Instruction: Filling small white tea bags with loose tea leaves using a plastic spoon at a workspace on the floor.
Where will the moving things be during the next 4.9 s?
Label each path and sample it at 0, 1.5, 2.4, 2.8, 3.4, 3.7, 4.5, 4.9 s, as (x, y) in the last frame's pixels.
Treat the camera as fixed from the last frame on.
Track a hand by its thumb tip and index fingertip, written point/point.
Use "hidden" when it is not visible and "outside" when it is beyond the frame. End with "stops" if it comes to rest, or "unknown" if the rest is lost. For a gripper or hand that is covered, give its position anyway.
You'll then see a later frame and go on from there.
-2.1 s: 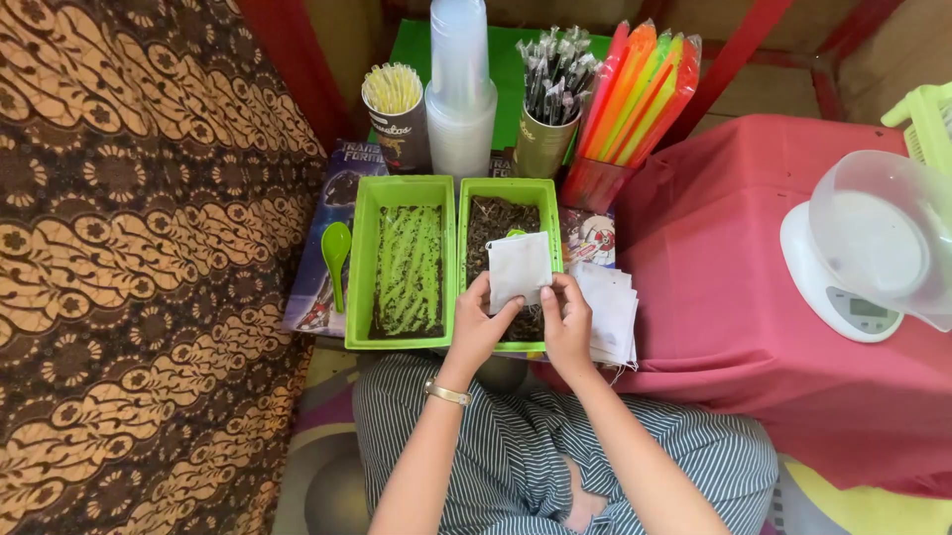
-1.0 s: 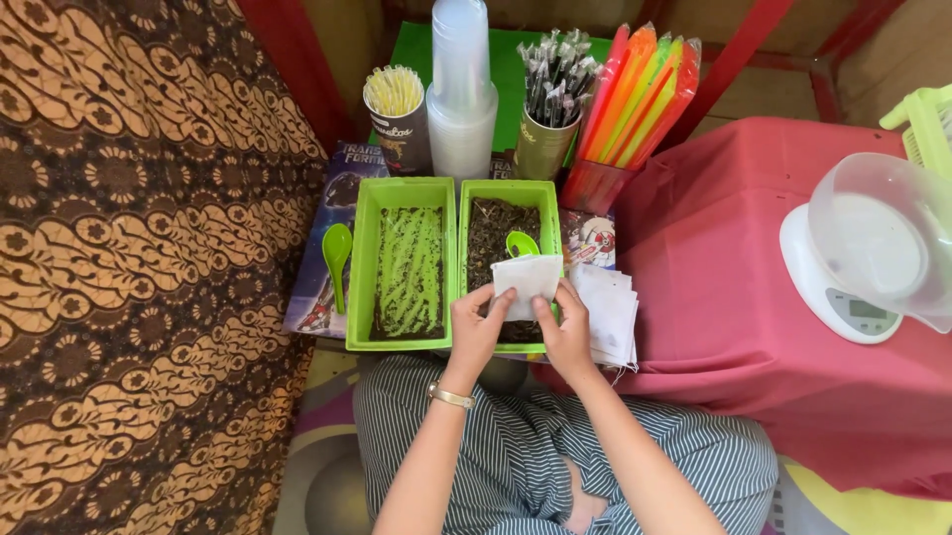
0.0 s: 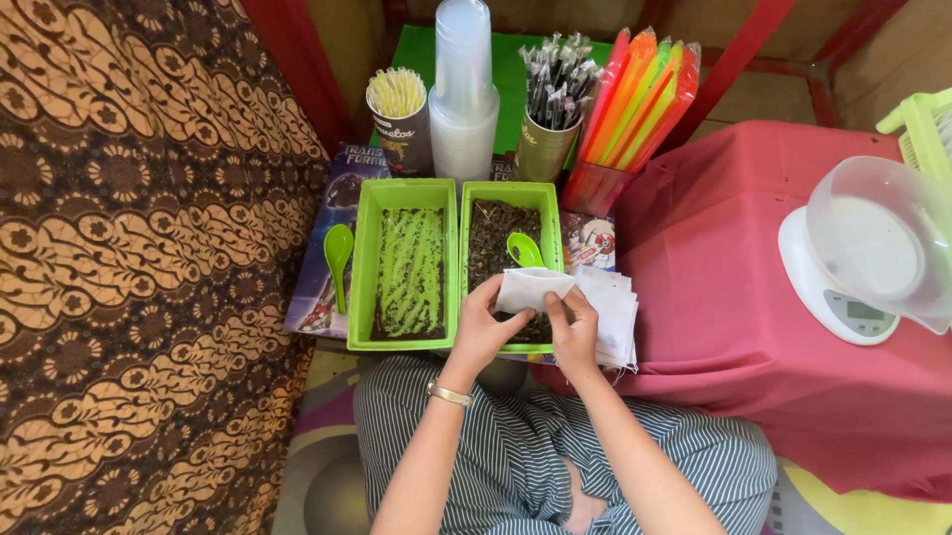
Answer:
white tea bag: (534, 290) (527, 283) (527, 281) (697, 263) outside (925, 217) (917, 216) outside
left hand: (535, 316)/(523, 283) (500, 287)/(505, 272) (515, 284)/(510, 267) (675, 261)/(675, 247) (914, 210)/(905, 202) (857, 191)/(861, 171) (866, 222)/(867, 222) outside
right hand: (551, 291)/(536, 290) (545, 291)/(537, 289) (551, 293)/(547, 281) (715, 284)/(717, 269) outside outside (942, 245)/outside outside

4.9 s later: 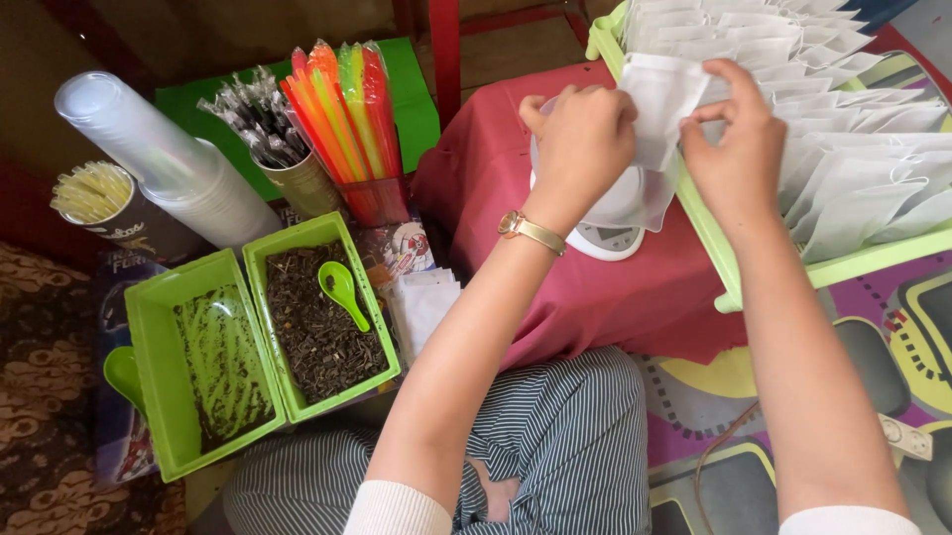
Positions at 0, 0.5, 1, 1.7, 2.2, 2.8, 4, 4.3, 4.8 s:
white tea bag: (659, 107) (802, 165) (772, 188) hidden hidden hidden hidden hidden hidden
white tea bag: hidden hidden hidden (430, 294) (430, 294) (445, 306) (321, 319) (307, 312) (303, 316)
left hand: (617, 121)/(627, 125) (739, 222)/(773, 197) (706, 215)/(721, 210) (422, 329)/(424, 325) (431, 357)/(429, 333) (472, 386)/(448, 336) (325, 338)/(318, 350) (313, 335)/(314, 344) (315, 340)/(315, 343)
right hand: (694, 130)/(705, 67) (838, 187)/(873, 139) (833, 197)/(852, 147) (453, 331)/(439, 318) (444, 325)/(441, 324) (456, 294)/(454, 290) (342, 319)/(339, 320) (330, 336)/(322, 320) (340, 327)/(325, 321)

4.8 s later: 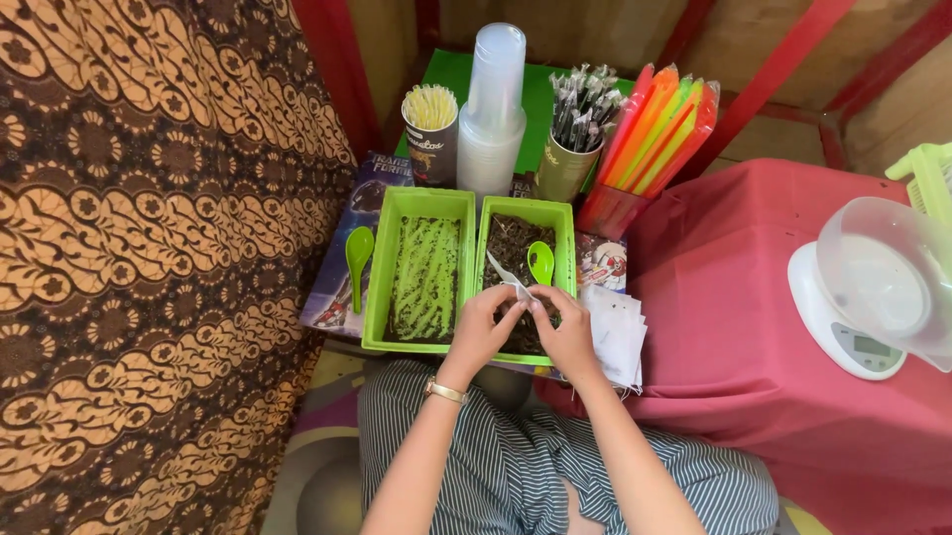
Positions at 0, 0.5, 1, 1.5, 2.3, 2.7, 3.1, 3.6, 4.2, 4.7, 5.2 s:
white tea bag: (510, 279) (530, 288) (529, 282) (525, 292) (535, 285) (523, 296) (522, 293) (527, 287) (527, 296) stops
left hand: (525, 305)/(522, 307) (518, 312)/(510, 317) (526, 307)/(505, 321) (515, 317)/(498, 331) (503, 301)/(509, 267) (496, 277)/(504, 281) (485, 276)/(491, 292) (494, 292)/(501, 253) (505, 295)/(521, 273) (516, 308)/(519, 253) (501, 303)/(512, 258)
right hand: (535, 304)/(526, 293) (551, 305)/(545, 295) (533, 310)/(535, 313) (545, 311)/(544, 305) (543, 307)/(554, 312) (528, 310)/(543, 320) (536, 304)/(546, 313) (543, 304)/(546, 305) (544, 303)/(545, 295) stops

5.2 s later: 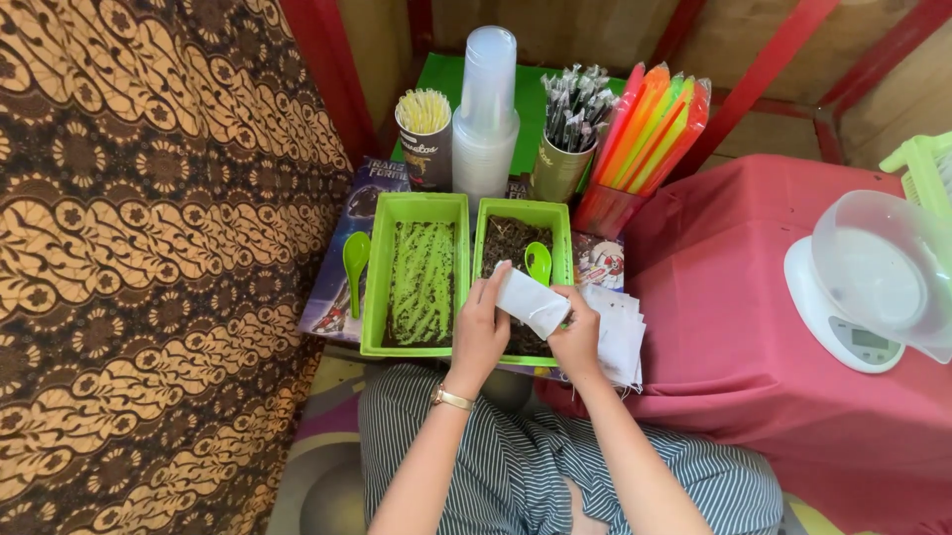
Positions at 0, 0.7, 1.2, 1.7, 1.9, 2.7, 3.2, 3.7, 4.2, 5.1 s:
white tea bag: (531, 302) (533, 296) (522, 302) (514, 318) (506, 316) (502, 322) (501, 317) (503, 318) (504, 317) (509, 306)
green plastic spoon: (538, 263) (538, 263) (538, 263) (538, 263) (538, 263) (547, 288) (554, 284) (555, 239) (546, 277) (560, 277)
left hand: (498, 307)/(508, 262) (496, 290)/(496, 294) (519, 322)/(524, 285) (514, 322)/(513, 288) (518, 314)/(500, 285) (524, 312)/(494, 305) (519, 307)/(491, 300) (521, 307)/(492, 300) (522, 307)/(493, 291) (537, 313)/(492, 259)
right hand: (537, 306)/(543, 297) (541, 304)/(546, 292) (543, 317)/(533, 300) (542, 307)/(536, 298) (555, 307)/(555, 293) (574, 303)/(563, 294) (578, 296)/(579, 280) (577, 269)/(563, 258) (572, 299)/(560, 287) (607, 292)/(599, 283)

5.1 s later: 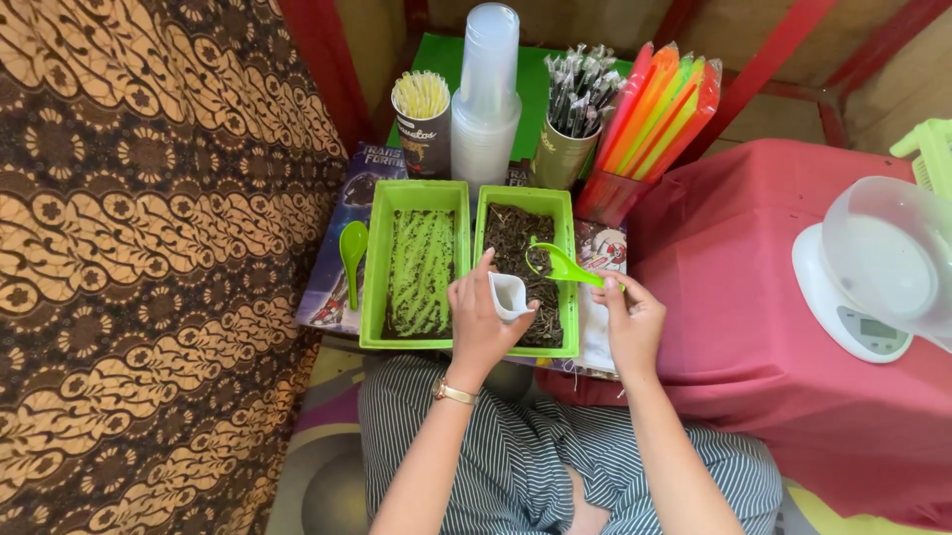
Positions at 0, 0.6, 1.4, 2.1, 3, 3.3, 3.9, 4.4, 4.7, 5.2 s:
white tea bag: (509, 296) (514, 291) (514, 285) (505, 288) (532, 277) (529, 267) (526, 286) (528, 286) (521, 288) (536, 286)
green plastic spoon: (561, 266) (554, 277) (557, 265) (547, 265) (542, 254) stops
left hand: (537, 303)/(491, 248) (531, 304)/(494, 245) (530, 303)/(496, 248) (534, 300)/(490, 247) (523, 303)/(518, 272) (521, 300)/(523, 286) (527, 302)/(527, 285) (535, 306)/(530, 297) stops
right hand: (609, 280)/(600, 271) (599, 300)/(590, 294) (611, 292)/(600, 284) (571, 302)/(575, 274) (546, 295)/(542, 289) (548, 295)/(546, 280) (541, 291)/(540, 288) (545, 297)/(544, 296) (552, 293)/(543, 287) (548, 294)/(544, 302)

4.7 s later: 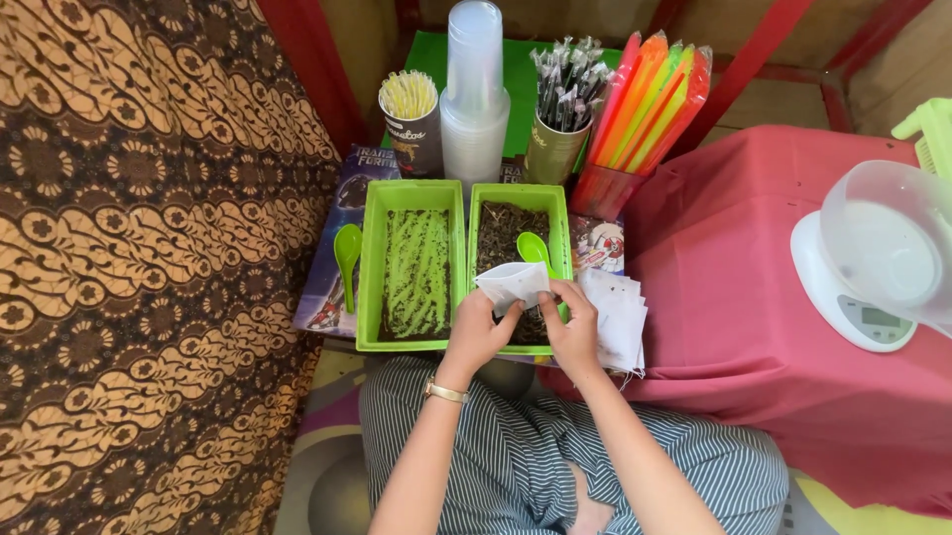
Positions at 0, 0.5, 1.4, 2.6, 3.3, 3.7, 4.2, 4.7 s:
white tea bag: (515, 285) (529, 284) (535, 293) (530, 289) (525, 288) (524, 291) (521, 306) (524, 297)
left hand: (523, 304)/(519, 296) (524, 302)/(523, 290) (524, 312)/(524, 292) (521, 307)/(521, 299) (523, 303)/(518, 300) (522, 305)/(513, 304) (517, 304)/(515, 305) (527, 311)/(524, 277)
right hand: (546, 290)/(537, 284) (542, 291)/(538, 299) (549, 289)/(542, 298) (537, 291)/(539, 302) (531, 298)/(536, 306) (531, 296)/(530, 305) (534, 298)/(529, 300) (545, 287)/(536, 296)

